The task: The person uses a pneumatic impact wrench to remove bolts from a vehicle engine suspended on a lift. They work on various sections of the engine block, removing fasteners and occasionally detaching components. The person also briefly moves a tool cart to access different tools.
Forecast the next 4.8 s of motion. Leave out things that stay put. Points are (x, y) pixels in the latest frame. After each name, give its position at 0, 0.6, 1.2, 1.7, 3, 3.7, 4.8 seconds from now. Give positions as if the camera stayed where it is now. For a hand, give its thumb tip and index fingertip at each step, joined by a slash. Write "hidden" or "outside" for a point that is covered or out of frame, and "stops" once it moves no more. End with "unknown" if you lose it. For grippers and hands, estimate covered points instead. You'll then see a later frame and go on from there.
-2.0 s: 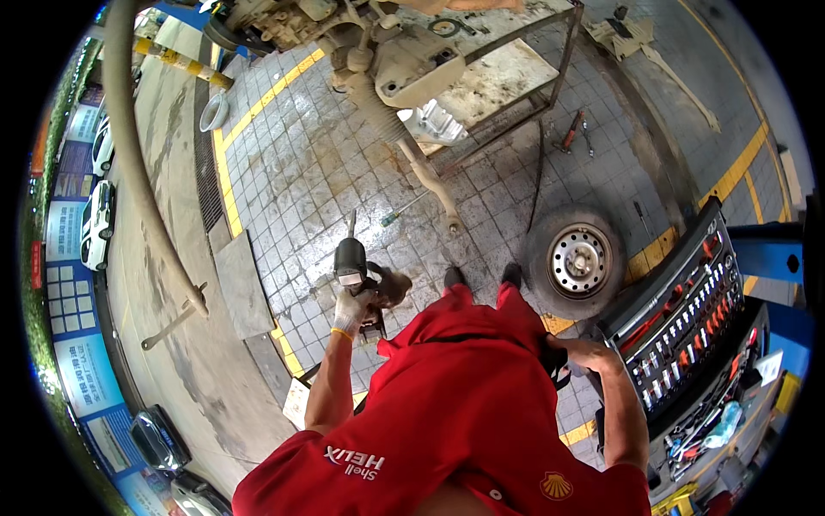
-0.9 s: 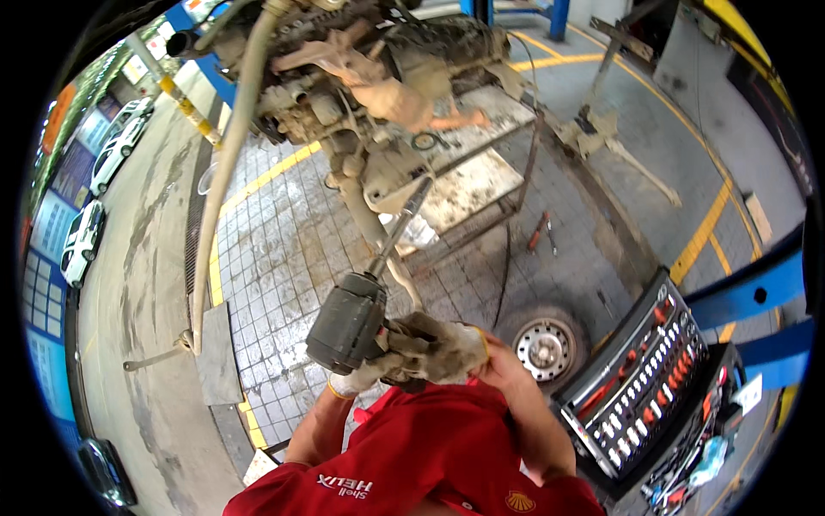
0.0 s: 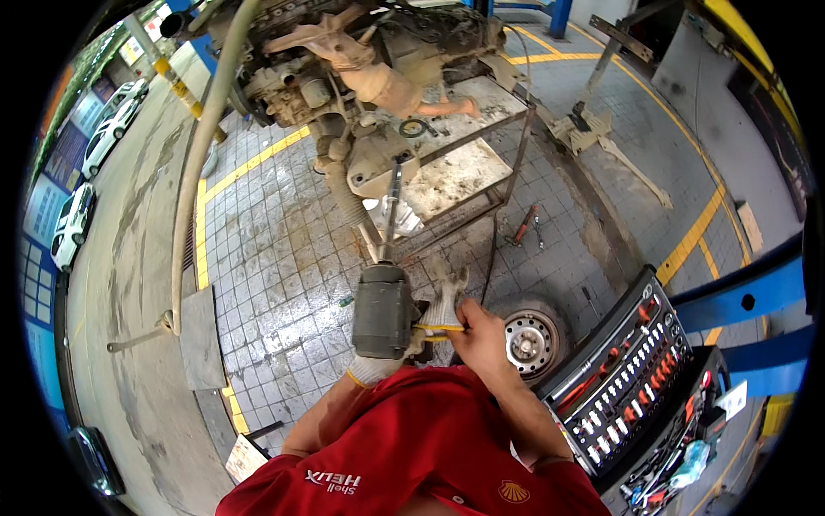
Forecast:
black impact wrench: (383, 310) (436, 316) (420, 333) (406, 349) (521, 272) (454, 202) (423, 49)
left hand: (419, 337)/(413, 313) (437, 349)/(418, 302) (393, 332)/(374, 314) (394, 324)/(413, 320) (490, 319)/(476, 289) (386, 65)/(399, 75) (396, 6)/(409, 10)
right hand: (450, 321)/(463, 319) (508, 271)/(484, 261) (349, 260)/(331, 268) (473, 224)/(462, 224) (483, 290)/(489, 267) (438, 222)/(443, 191) (428, 70)/(439, 34)

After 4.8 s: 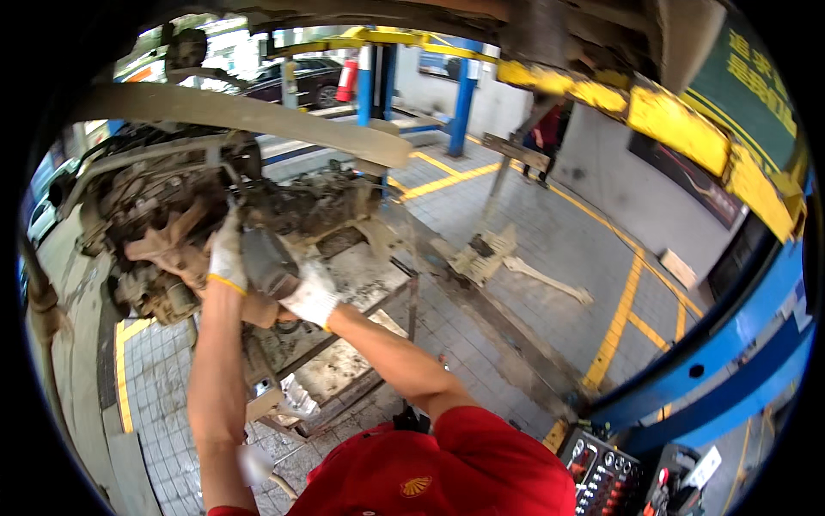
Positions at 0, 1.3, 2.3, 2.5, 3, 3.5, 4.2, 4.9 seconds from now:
black impact wrench: (267, 262) (266, 238) (268, 234) (270, 232) (257, 246) (271, 244) (302, 279) (292, 287)
left hand: (237, 205)/(251, 209) (239, 193)/(251, 195) (238, 191)/(247, 193) (241, 188)/(250, 190) (229, 191)/(237, 192) (227, 176)/(235, 172) (217, 192)/(223, 192) (197, 247)/(205, 244)
right hand: (273, 291)/(284, 237) (268, 264)/(271, 239) (262, 267)/(261, 252) (269, 248)/(260, 242) (258, 271)/(262, 259) (267, 272)/(265, 260) (295, 309)/(287, 289) (315, 283)/(291, 284)

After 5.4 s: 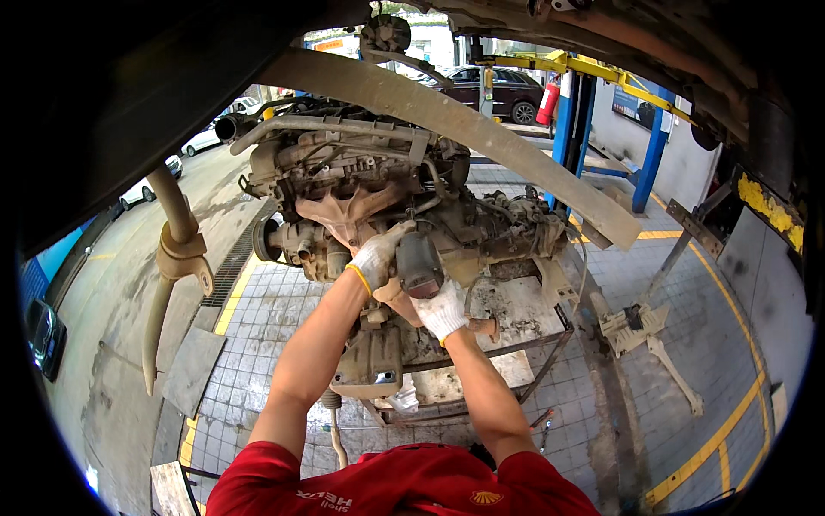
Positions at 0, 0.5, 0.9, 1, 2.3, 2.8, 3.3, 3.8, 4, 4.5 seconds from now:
black impact wrench: (419, 263) (405, 269) (396, 270) (399, 266) (403, 269) (406, 270) (441, 262) (471, 268) (494, 284) (525, 324)
left hand: (408, 222)/(413, 232) (399, 226)/(406, 235) (395, 227)/(401, 236) (397, 224)/(403, 232) (395, 223)/(405, 229) (407, 242)/(416, 250) (398, 210)/(408, 218) (404, 199)/(416, 199) (404, 209)/(413, 214) (438, 319)/(433, 322)
right hand: (412, 286)/(414, 274) (397, 286)/(412, 255) (388, 293)/(408, 275) (388, 295)/(408, 279) (401, 289)/(400, 282) (400, 291)/(409, 275) (420, 288)/(433, 276) (465, 281)/(459, 265) (467, 305)/(470, 283) (492, 344)/(499, 326)

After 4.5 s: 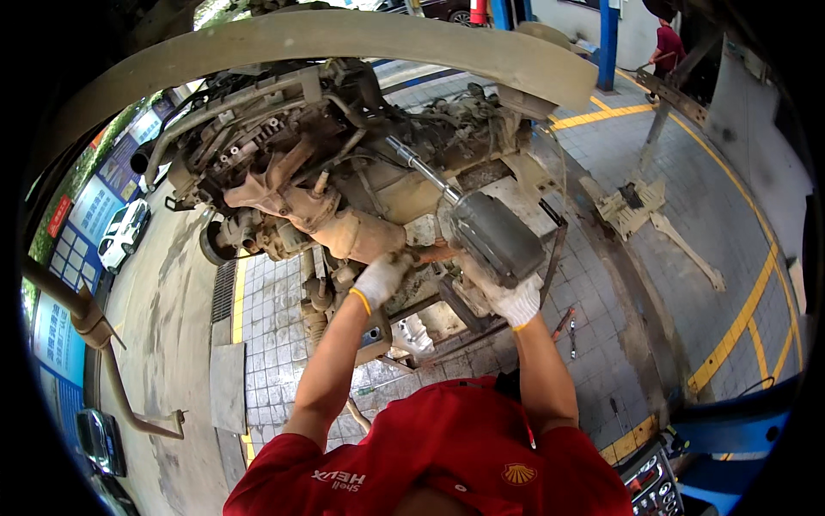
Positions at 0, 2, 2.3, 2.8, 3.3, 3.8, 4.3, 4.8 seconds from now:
black impact wrench: (495, 239) (394, 166) (353, 168) (323, 172) (342, 155) (359, 152) (350, 158) (353, 162)
left hand: (407, 256)/(406, 259) (435, 319)/(433, 322) (360, 329)/(373, 324) (283, 149)/(307, 150) (312, 126)/(330, 122) (317, 125)/(334, 119) (311, 134)/(329, 127) (306, 145)/(321, 146)
right hand: (463, 273)/(465, 249) (421, 190)/(397, 180) (359, 188)/(350, 173) (330, 204)/(327, 165) (324, 198)/(327, 160) (330, 197)/(335, 167) (323, 200)/(323, 170) (328, 206)/(335, 167)

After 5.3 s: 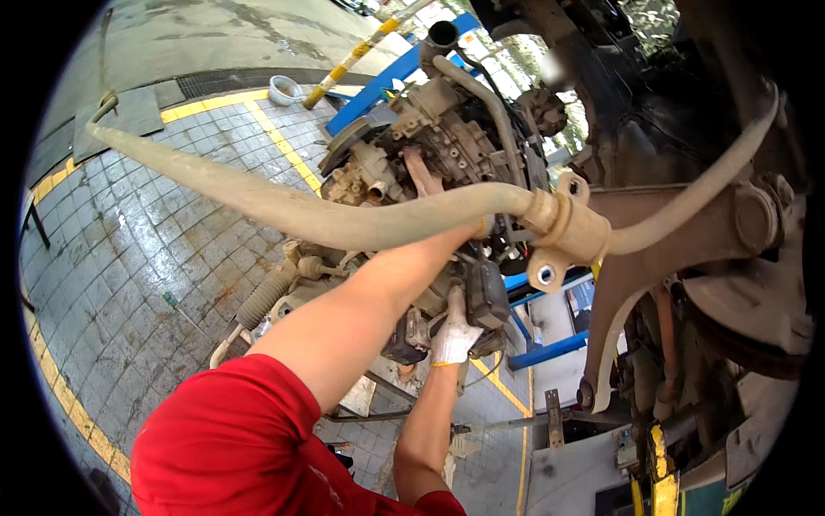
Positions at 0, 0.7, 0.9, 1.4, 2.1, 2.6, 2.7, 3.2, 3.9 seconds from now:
black impact wrench: (485, 293) (481, 295) (489, 295) (482, 319) (463, 251) (460, 259) (456, 261) (450, 258) (446, 260)
left hand: (486, 218)/(491, 206) (475, 222)/(476, 213) (472, 221)/(472, 212) (457, 206)/(455, 199) (460, 218)/(446, 213) (470, 217)/(461, 228) (468, 214)/(457, 227) (462, 218)/(453, 232) (461, 214)/(450, 234)
right hand: (455, 291)/(466, 283) (451, 290)/(474, 282) (459, 288)/(473, 281) (450, 318)/(462, 306) (441, 271)/(460, 264) (429, 261)/(461, 260) (430, 259)/(456, 260) (419, 261)/(448, 255) (414, 262)/(445, 258)

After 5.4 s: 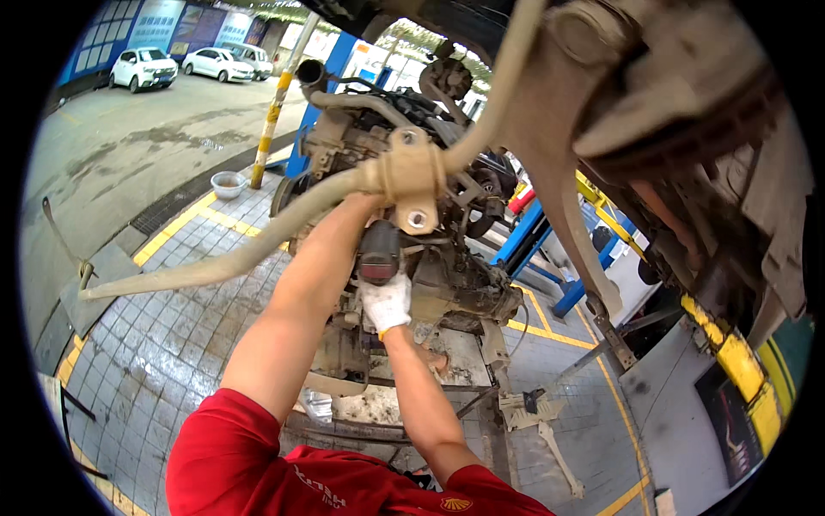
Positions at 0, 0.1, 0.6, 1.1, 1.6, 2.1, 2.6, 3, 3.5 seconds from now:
black impact wrench: (379, 252) (380, 249) (362, 227) (357, 267) (360, 318) (369, 265) (364, 226) (368, 230) (373, 230)
left hand: (393, 197)/(382, 195) (395, 195)/(384, 191) (386, 183)/(374, 174) (385, 173)/(383, 179) (384, 182)/(390, 198) (361, 200)/(370, 218) (366, 211)/(372, 206) (370, 216)/(369, 210) (386, 203)/(390, 216)
right hand: (364, 276)/(377, 274) (364, 277)/(382, 268) (357, 260)/(378, 248) (355, 300)/(390, 257) (360, 337)/(401, 291) (362, 298)/(394, 256) (372, 259)/(387, 250) (371, 259)/(388, 247) (358, 260)/(373, 257)

